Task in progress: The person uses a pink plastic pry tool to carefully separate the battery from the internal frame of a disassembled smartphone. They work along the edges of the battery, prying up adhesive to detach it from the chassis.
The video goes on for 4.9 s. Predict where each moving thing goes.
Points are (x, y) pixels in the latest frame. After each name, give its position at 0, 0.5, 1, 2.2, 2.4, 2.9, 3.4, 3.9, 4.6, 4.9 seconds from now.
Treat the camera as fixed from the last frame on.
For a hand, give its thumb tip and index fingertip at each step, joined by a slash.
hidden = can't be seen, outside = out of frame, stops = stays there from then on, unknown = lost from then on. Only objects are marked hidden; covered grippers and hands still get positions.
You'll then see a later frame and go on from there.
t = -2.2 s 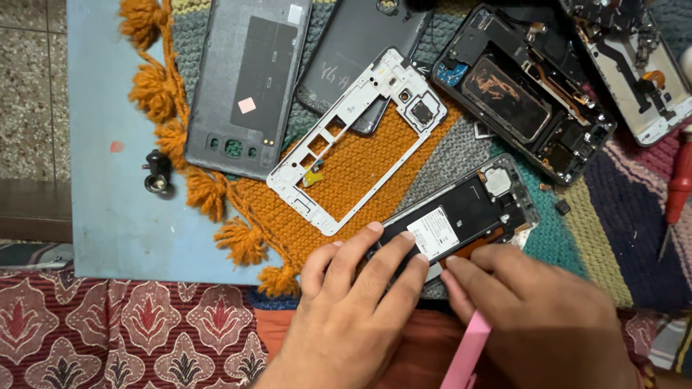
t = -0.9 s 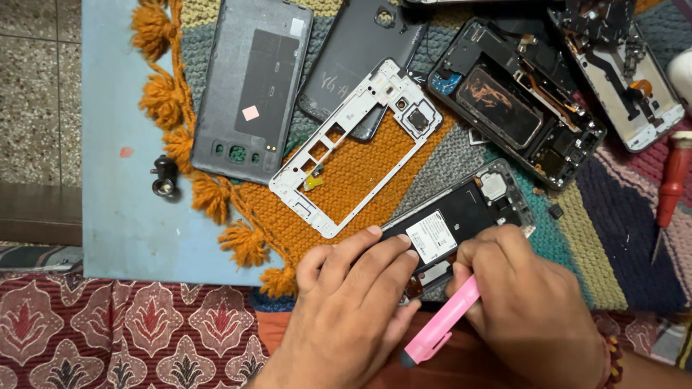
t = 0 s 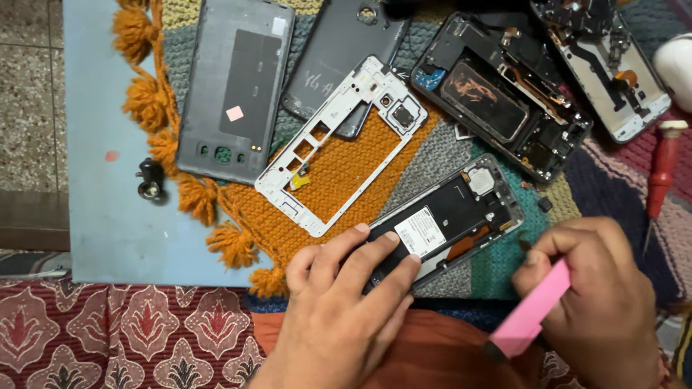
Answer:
pink utility knife: (530, 309) (568, 342) (553, 341) (409, 261) (440, 261) (623, 300) (574, 323) (596, 314) (558, 319) (578, 318)
small brown flex film scrap: (527, 246) (527, 269) (504, 272) (419, 212) (398, 197) stops
left hand: (407, 297)/(415, 262) (402, 310)/(399, 268) (398, 304)/(403, 270) (340, 219)/(342, 198) (341, 229)/(340, 206) (435, 301)/(419, 242) (414, 303)/(401, 234) (414, 306)/(401, 236) (419, 307)/(400, 229) (420, 303)/(398, 230)
right hand: (525, 257)/(548, 251) (532, 279)/(544, 275) (510, 284)/(522, 276) (405, 187)/(397, 157) (431, 200)/(439, 176) (603, 280)/(565, 273) (501, 298)/(519, 290) (508, 274)/(535, 268) (507, 281)/(536, 273) (513, 284)/(543, 279)

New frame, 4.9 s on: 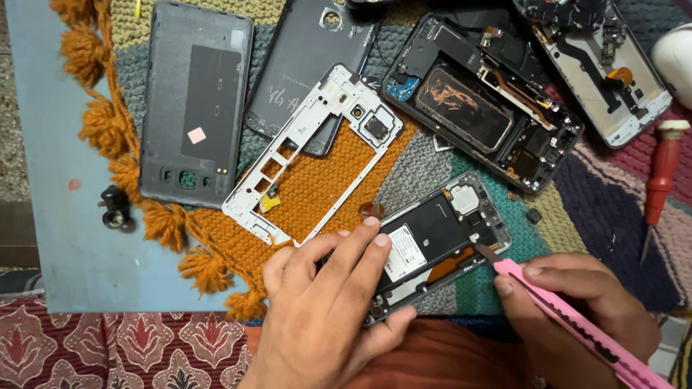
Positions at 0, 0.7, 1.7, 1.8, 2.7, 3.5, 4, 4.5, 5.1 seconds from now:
pink utility knife: (575, 322) (562, 347) (582, 288) (583, 285) (507, 365) (567, 341) (484, 364) (531, 350) (480, 363)
left hand: (407, 311)/(380, 238) (410, 310)/(385, 240) (415, 312)/(398, 242) (415, 311)/(398, 241) (414, 311)/(391, 236) stops
right hand: (508, 286)/(538, 281) (500, 334)/(514, 319) (497, 309)/(488, 285) (496, 307)/(488, 283) (485, 344)/(472, 330) (485, 322)/(488, 298) (466, 351)/(462, 335) (477, 333)/(487, 311) (459, 345)/(466, 338)

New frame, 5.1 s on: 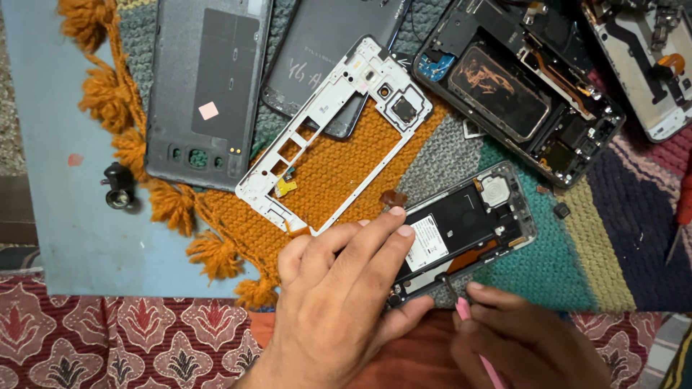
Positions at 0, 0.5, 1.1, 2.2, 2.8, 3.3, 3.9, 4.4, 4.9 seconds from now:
pink utility knife: (481, 351) (468, 354) (526, 381) (514, 349) (493, 346) (463, 348) (463, 344) (470, 334) (494, 336)
right hand: (461, 333)/(469, 328) (451, 326)/(461, 326) (501, 337)/(515, 323) (487, 319)/(515, 331) (453, 320)/(482, 317) (441, 323)/(447, 321) (435, 308)/(452, 320) (441, 311)/(449, 315) (455, 306)/(467, 309)

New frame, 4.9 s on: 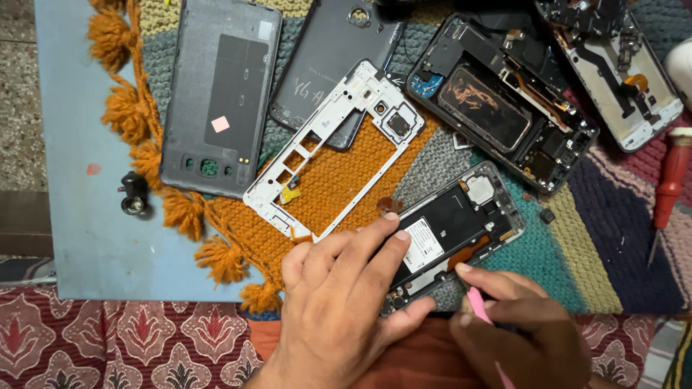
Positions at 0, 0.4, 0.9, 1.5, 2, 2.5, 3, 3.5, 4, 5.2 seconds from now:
pink utility knife: (491, 344) (509, 345) (510, 342) (536, 336) (519, 343) (496, 342) (505, 343) (526, 345) (553, 340) (568, 338)
left hand: (427, 302)/(400, 236) (424, 301)/(417, 249) (423, 293)/(451, 270) (430, 291)/(448, 269) (429, 288)/(449, 264) (429, 284)/(447, 264) (427, 287)/(445, 265) (427, 288)/(442, 266) (428, 288)/(443, 267) (426, 300)/(426, 273)
right hand: (453, 315)/(464, 317) (463, 310)/(481, 319) (471, 310)/(486, 314) (481, 292)/(503, 299) (466, 282)/(484, 253) (465, 272)/(479, 260) (479, 274)/(489, 268) (495, 279)/(507, 276) (519, 273)/(531, 270) (521, 306)/(540, 305)

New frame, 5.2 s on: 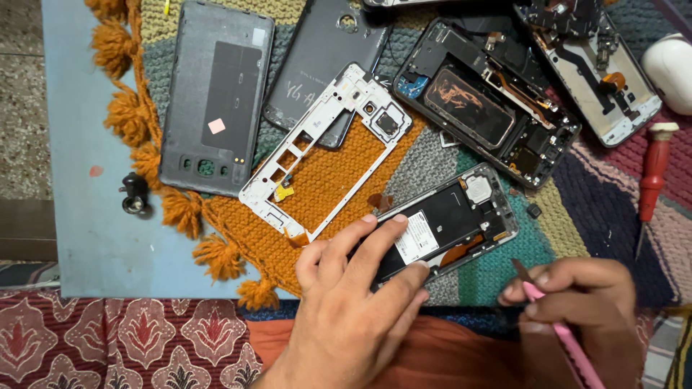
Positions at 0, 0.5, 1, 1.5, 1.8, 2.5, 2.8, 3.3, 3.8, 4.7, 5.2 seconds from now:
pink utility knife: (564, 335) (489, 351) (614, 311) (621, 323) (618, 326) (570, 284) (570, 275) (520, 347) (506, 350) (530, 339) (477, 350)
left hand: (422, 299)/(422, 272) (427, 315)/(432, 300) (423, 315)/(423, 275) (396, 290)/(409, 234) (380, 286)/(408, 231) (408, 292)/(404, 217) (411, 292)/(404, 218) (407, 294)/(400, 223) (409, 295)/(413, 236) (411, 298)/(413, 247) (399, 293)/(420, 266)
right hand: (517, 305)/(535, 303) (442, 325)/(455, 319) (613, 274)/(586, 232) (626, 301)/(575, 261) (587, 290)/(571, 281) (495, 302)/(491, 283) (490, 297)/(484, 278) (479, 336)/(478, 325) (468, 328)/(471, 319) (477, 334)/(489, 315) (468, 353)/(460, 336)

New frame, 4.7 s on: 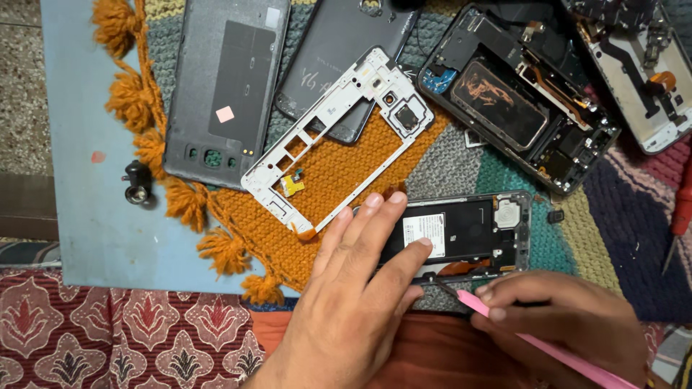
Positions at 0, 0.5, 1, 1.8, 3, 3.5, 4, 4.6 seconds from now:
pink utility knife: (536, 341) (482, 349) (463, 346) (453, 336) (503, 341) (483, 344) (466, 343) (527, 346)
left hand: (419, 295)/(424, 244) (407, 290)/(430, 264) (416, 293)/(422, 258) (419, 292)/(422, 258) (419, 291)/(422, 260) (419, 291)/(421, 262) (421, 293)/(422, 263) (416, 292)/(424, 275)
right hand: (482, 332)/(496, 315) (472, 351)/(465, 334) (438, 327)/(451, 330) (427, 306)/(448, 323) (458, 319)/(478, 313) (445, 319)/(468, 325) (434, 306)/(451, 318) (470, 324)/(489, 321)

